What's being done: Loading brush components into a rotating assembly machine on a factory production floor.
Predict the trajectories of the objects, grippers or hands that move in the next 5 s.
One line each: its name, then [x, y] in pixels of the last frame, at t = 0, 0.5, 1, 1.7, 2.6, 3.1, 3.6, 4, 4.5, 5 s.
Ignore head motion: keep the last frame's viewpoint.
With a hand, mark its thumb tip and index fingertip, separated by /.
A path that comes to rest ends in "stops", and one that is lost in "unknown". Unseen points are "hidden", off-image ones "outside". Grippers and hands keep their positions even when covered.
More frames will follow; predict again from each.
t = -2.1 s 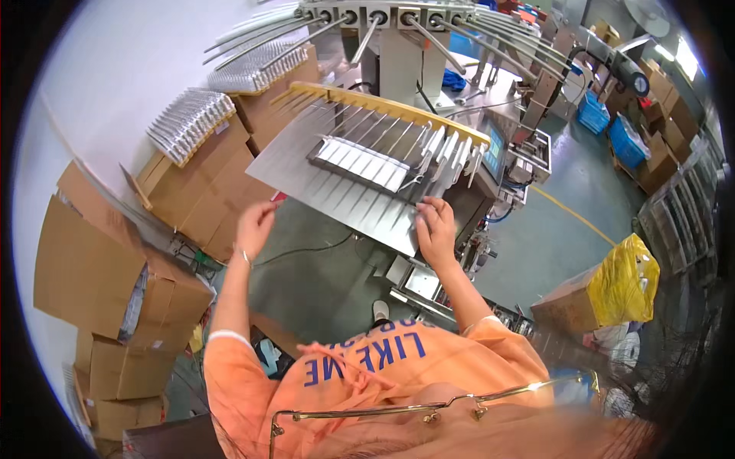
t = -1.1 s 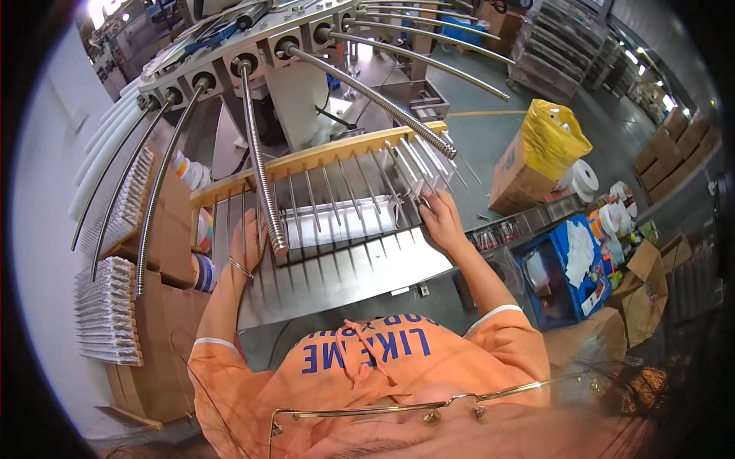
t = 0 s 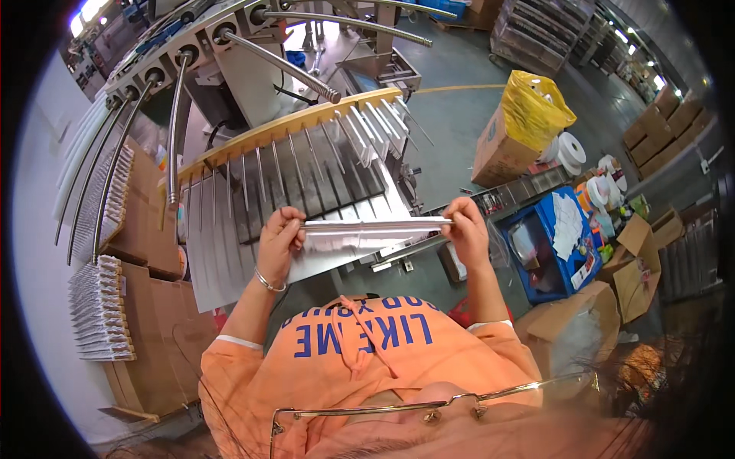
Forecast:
thin metal rod: [374, 225] [425, 242] [369, 277] [130, 306] [143, 281] [117, 335] [68, 317] [67, 215] [89, 187] [84, 213]
bunch of white brush pieces: [372, 234] [422, 246] [367, 276] [150, 307] [158, 285] [114, 328] [64, 305] [72, 188] [83, 186] [81, 193]
left hand: [295, 220]/[300, 217] [343, 219]/[348, 215] [278, 272]/[282, 275] [123, 291]/[124, 288] [162, 210]/[163, 216] [128, 269]/[115, 272] [84, 230]/[66, 233] [143, 226]/[135, 218] [63, 204]/[59, 201] [39, 184]/[35, 182]
right hand: [456, 215]/[452, 210] [509, 238]/[506, 232] [451, 246]/[445, 242] [205, 297]/[206, 299] [198, 375]/[197, 365] [148, 426]/[150, 412] [101, 421]/[105, 410] [61, 285]/[67, 274] [57, 291]/[76, 280] [61, 300]/[77, 294]

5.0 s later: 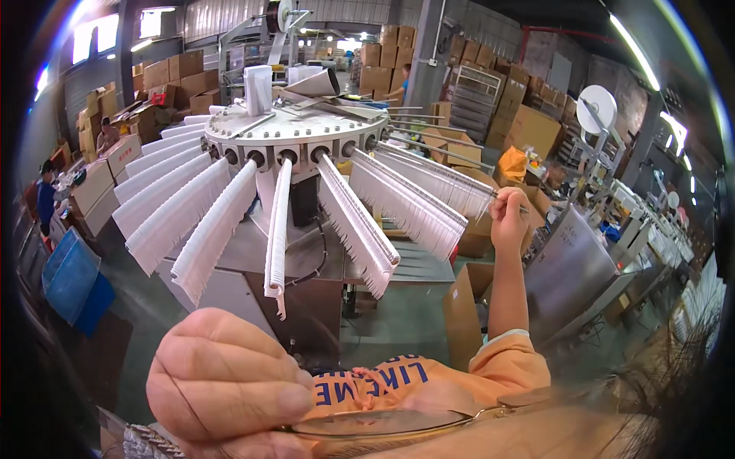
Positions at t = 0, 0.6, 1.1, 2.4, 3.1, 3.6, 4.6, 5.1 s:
thin metal rod: [454, 178] [444, 174] [447, 175] [499, 243] [463, 216] [439, 170] [430, 157] [440, 160]
left hand: [299, 450]/[309, 444] [335, 391]/[340, 387] [341, 358]/[350, 352] [444, 280]/[446, 278] [446, 232]/[445, 233] [428, 213]/[424, 212] [359, 186]/[350, 188] [365, 195]/[358, 193]
right hand: [517, 194]/[502, 199] [510, 189]/[499, 204] [512, 194]/[501, 205] [539, 258]/[531, 256] [499, 209]/[491, 211] [470, 173]/[459, 173] [446, 159]/[443, 156] [460, 160]/[456, 158]

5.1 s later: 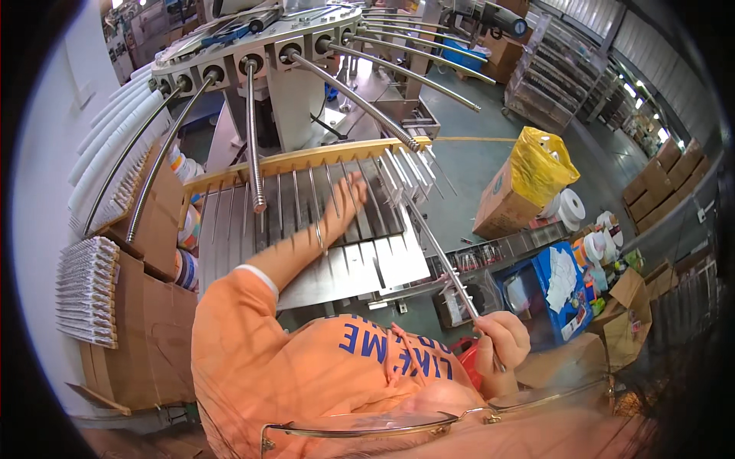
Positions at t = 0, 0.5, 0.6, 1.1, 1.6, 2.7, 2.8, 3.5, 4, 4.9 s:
thin metal rod: [451, 273] [439, 239] [452, 258] [451, 235] [473, 250] [497, 310] [492, 313] [326, 382] [228, 389] [142, 196]
bunch of white brush pieces: [400, 174] [422, 206] [447, 272] [437, 225] [464, 251] [480, 310] [474, 310] [339, 373] [253, 390] [156, 187]
left hand: [360, 188]/[363, 181] [406, 213]/[413, 205] [409, 229]/[415, 215] [403, 176]/[410, 173] [413, 206]/[422, 171] [458, 250]/[473, 241] [449, 252]/[464, 242] [279, 306]/[298, 307] [196, 306]/[202, 304] [170, 264]/[161, 263]
right hand: [485, 330]/[483, 319] [465, 284]/[463, 277] [479, 311]/[475, 304] [470, 283]/[465, 282] [511, 310]/[495, 305] [540, 362]/[539, 359] [535, 358]/[533, 355] [391, 454]/[394, 449] outside [100, 305]/[106, 296]

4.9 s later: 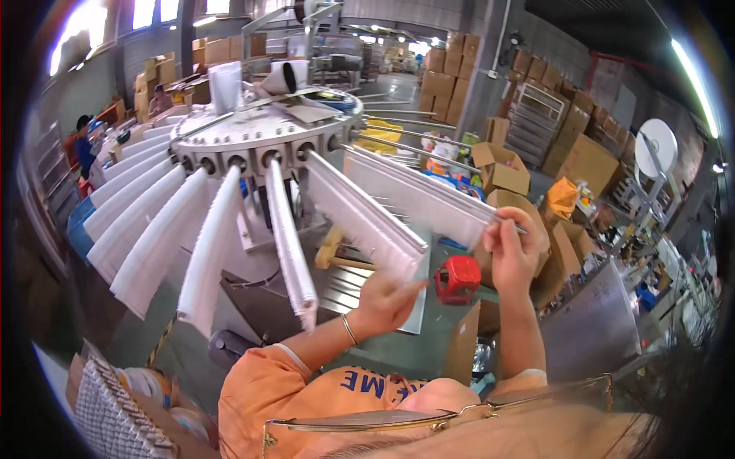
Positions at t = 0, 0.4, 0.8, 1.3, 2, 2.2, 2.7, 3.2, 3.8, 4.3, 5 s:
thin metal rod: [442, 190] [423, 184] [415, 182] [429, 191] [478, 222] [508, 245] [528, 317] [491, 250] [446, 176] [431, 168] [431, 162]
bunch of white brush pieces: [419, 200] [407, 196] [400, 191] stops
small bunch of white brush pieces: hidden hidden hidden hidden hidden hidden hidden hidden hidden [389, 179] [427, 163]
left hand: [409, 295]/[421, 283] [370, 324]/[380, 319] [361, 324]/[369, 320] [371, 320]/[380, 318] [397, 317]/[406, 315] [399, 319]/[408, 318] [443, 302]/[450, 300] [432, 248]/[432, 247] [368, 189]/[368, 185] [382, 179]/[385, 181] [366, 173]/[369, 176]
right hand: [509, 222]/[503, 213] [513, 210]/[493, 218] [503, 207]/[486, 225] [517, 218]/[497, 236] [564, 252]/[543, 266] [579, 274]/[561, 287] [586, 334]/[574, 341] [531, 268]/[526, 269] [470, 185]/[467, 182] [448, 175]/[447, 170] [446, 170]/[445, 166]

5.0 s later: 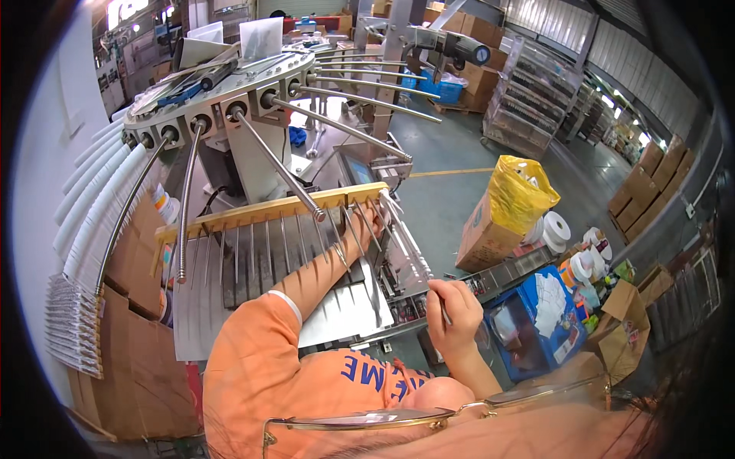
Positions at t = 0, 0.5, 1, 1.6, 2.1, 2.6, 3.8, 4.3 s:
thin metal rod: [417, 259] [443, 286] [474, 325] [480, 329] [480, 330] [498, 346] [483, 355] [480, 334]
small bunch of white brush pieces: [408, 255] [430, 279] [467, 334] [474, 338] [478, 339] [490, 349] [479, 361] [486, 355]
left hand: [379, 204]/[380, 211] [390, 260]/[400, 247] [438, 294]/[448, 282] [451, 291]/[452, 286] [461, 292]/[462, 285] [480, 308]/[479, 303] [478, 307]/[469, 302] [464, 337]/[465, 330]
right hand: [437, 295]/[436, 286] [474, 340]/[471, 338] [520, 366]/[513, 362] [519, 367]/[510, 361] [523, 372]/[514, 366] [528, 387]/[521, 381] [523, 391]/[515, 384] [529, 386]/[522, 381]

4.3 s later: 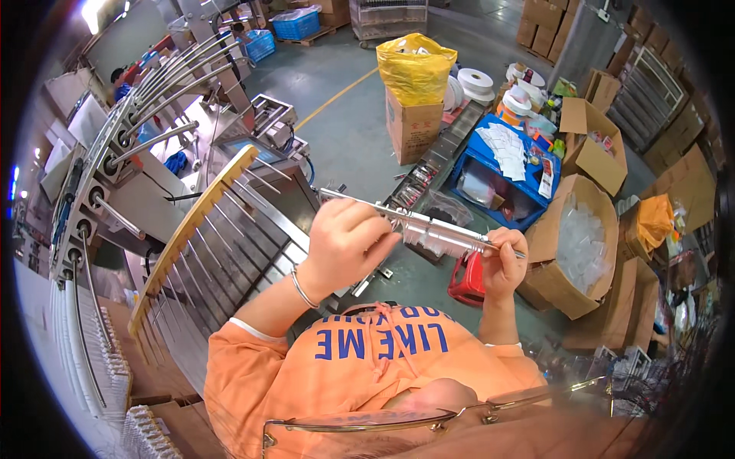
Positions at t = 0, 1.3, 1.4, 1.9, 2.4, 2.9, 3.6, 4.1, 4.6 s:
thin metal rod: [419, 220] [427, 239] [425, 237] [391, 215] [399, 234] [384, 240] [230, 278] hidden hidden
wooden rack with metal pins: [187, 233] [187, 233] [187, 233] [187, 233] [187, 233] [187, 233] [187, 233] [151, 303] outside
small bunch of white brush pieces: [439, 238] [427, 251] [428, 250] [414, 227] [406, 243] [388, 244] [232, 297] [232, 297] hidden
left hand: [394, 236]/[386, 230] [366, 239]/[364, 227] [362, 235]/[360, 222] [346, 248]/[331, 247] [329, 235]/[316, 248] [319, 281]/[316, 268] [189, 333]/[175, 326] [138, 371]/[130, 362] outside
right hand: [508, 245]/[496, 244] [501, 245]/[489, 245] [500, 243]/[488, 242] [483, 213]/[473, 216] [470, 214]/[461, 218] [452, 207]/[441, 212] [268, 210]/[265, 202] [252, 196]/[239, 177] outside

